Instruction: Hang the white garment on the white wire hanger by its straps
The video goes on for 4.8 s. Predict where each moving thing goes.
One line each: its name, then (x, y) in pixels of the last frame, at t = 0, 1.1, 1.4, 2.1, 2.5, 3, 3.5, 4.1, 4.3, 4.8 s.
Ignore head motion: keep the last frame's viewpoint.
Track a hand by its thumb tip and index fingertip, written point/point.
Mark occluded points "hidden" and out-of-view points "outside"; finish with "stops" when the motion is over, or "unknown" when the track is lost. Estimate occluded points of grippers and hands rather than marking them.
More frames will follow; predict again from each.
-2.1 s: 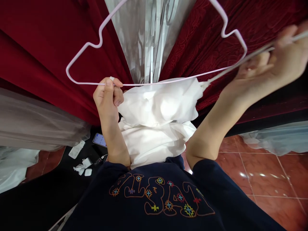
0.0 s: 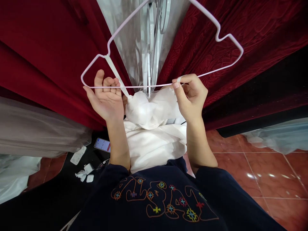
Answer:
pale pinkish-white wire hanger: (161, 42) (163, 41) (161, 41) (167, 45) (166, 46) (156, 47) (155, 47) (146, 46) (147, 45) (148, 44)
left hand: (74, 83)/(99, 74) (73, 78)/(100, 93) (76, 79)/(101, 93) (75, 79)/(102, 93) (82, 83)/(111, 88) (77, 73)/(106, 68) (103, 80)/(110, 82) (97, 77)/(124, 97) (94, 74)/(120, 97) (97, 74)/(121, 97)
right hand: (177, 85)/(173, 85) (223, 49)/(244, 34) (191, 73)/(205, 61) (210, 85)/(222, 75) (158, 100)/(153, 86) (158, 97)/(153, 87) (156, 98)/(151, 85) (187, 73)/(190, 62) (189, 70)/(188, 68) (267, 70)/(279, 56)

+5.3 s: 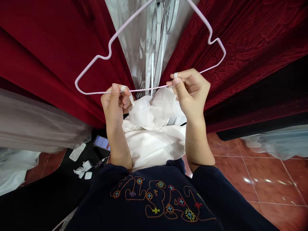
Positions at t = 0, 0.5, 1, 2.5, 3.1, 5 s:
pale pinkish-white wire hanger: (155, 45) (170, 45) (165, 47) (162, 40) (165, 40) (155, 38)
left hand: (111, 75)/(128, 96) (92, 90)/(90, 80) unknown
right hand: (174, 79)/(170, 81) (175, 82)/(171, 78) (173, 82)/(168, 79) (240, 45)/(241, 43) (196, 79)/(191, 73) unknown

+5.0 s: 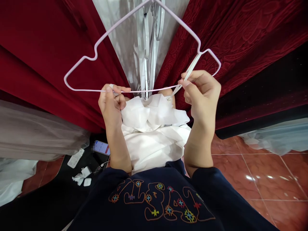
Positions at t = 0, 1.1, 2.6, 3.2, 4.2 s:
pale pinkish-white wire hanger: (145, 46) (159, 49) (158, 48) (153, 49) (156, 49)
left hand: (107, 82)/(118, 97) (119, 95)/(124, 93) (89, 85)/(98, 100) (84, 87)/(94, 99) (123, 94)/(126, 100)

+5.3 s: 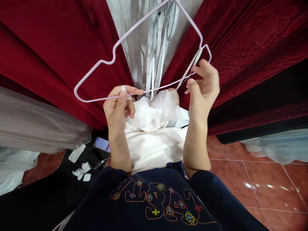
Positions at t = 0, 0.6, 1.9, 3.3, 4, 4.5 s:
pale pinkish-white wire hanger: (152, 50) (153, 47) (154, 46) (160, 47) (175, 45) (173, 47)
left hand: (124, 86)/(134, 94) (118, 83)/(125, 94) (119, 84)/(127, 93) (125, 86)/(128, 93) (102, 87)/(96, 80) (116, 68)/(120, 69)
right hand: (160, 95)/(164, 72) (191, 71)/(191, 74) (209, 73)/(211, 73) (179, 84)/(175, 84) (188, 78)/(183, 80) (181, 82)/(180, 83)

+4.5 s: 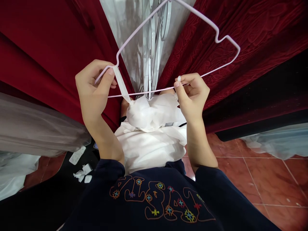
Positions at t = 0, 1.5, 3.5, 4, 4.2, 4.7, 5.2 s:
pale pinkish-white wire hanger: (167, 47) (159, 47) (162, 47) (146, 48) (145, 48) (146, 48) (151, 49)
white garment with thin straps: (153, 131) (158, 129) (146, 131) (148, 130) (151, 130) (155, 129) (159, 128)
left hand: (112, 70)/(115, 70) (95, 83)/(103, 93) (61, 75)/(95, 72) (119, 88)/(130, 94) (117, 85)/(127, 95) (115, 83)/(123, 94) (115, 79)/(122, 93)
right hand: (176, 82)/(176, 82) (235, 53)/(240, 51) (162, 92)/(161, 95) (158, 94)/(156, 95) (191, 80)/(196, 70) (186, 78)/(185, 76) (225, 54)/(217, 40)

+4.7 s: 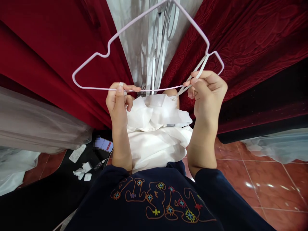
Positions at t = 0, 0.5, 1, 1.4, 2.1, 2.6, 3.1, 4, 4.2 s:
pale pinkish-white wire hanger: (153, 46) (158, 48) (163, 49) (172, 56) (169, 55) (170, 48) (163, 46) (174, 45) (172, 45)
white garment with thin straps: (158, 129) (162, 128) (156, 130) (152, 129) (152, 129) (155, 129) (160, 129) (159, 130) (156, 130)
left hand: (120, 81)/(127, 93) (120, 77)/(126, 91) (128, 80)/(132, 93) (100, 94)/(102, 88) (133, 89)/(131, 71) (94, 75)/(115, 83) (76, 80)/(110, 89) (92, 75)/(116, 92) (93, 77)/(117, 92)
right hand: (192, 78)/(190, 76) (235, 54)/(226, 39) (167, 88)/(162, 87) (179, 87)/(174, 84) (177, 86)/(172, 84) (171, 85)/(165, 84) (262, 78)/(276, 67) (240, 74)/(226, 67) (189, 90)/(185, 82)

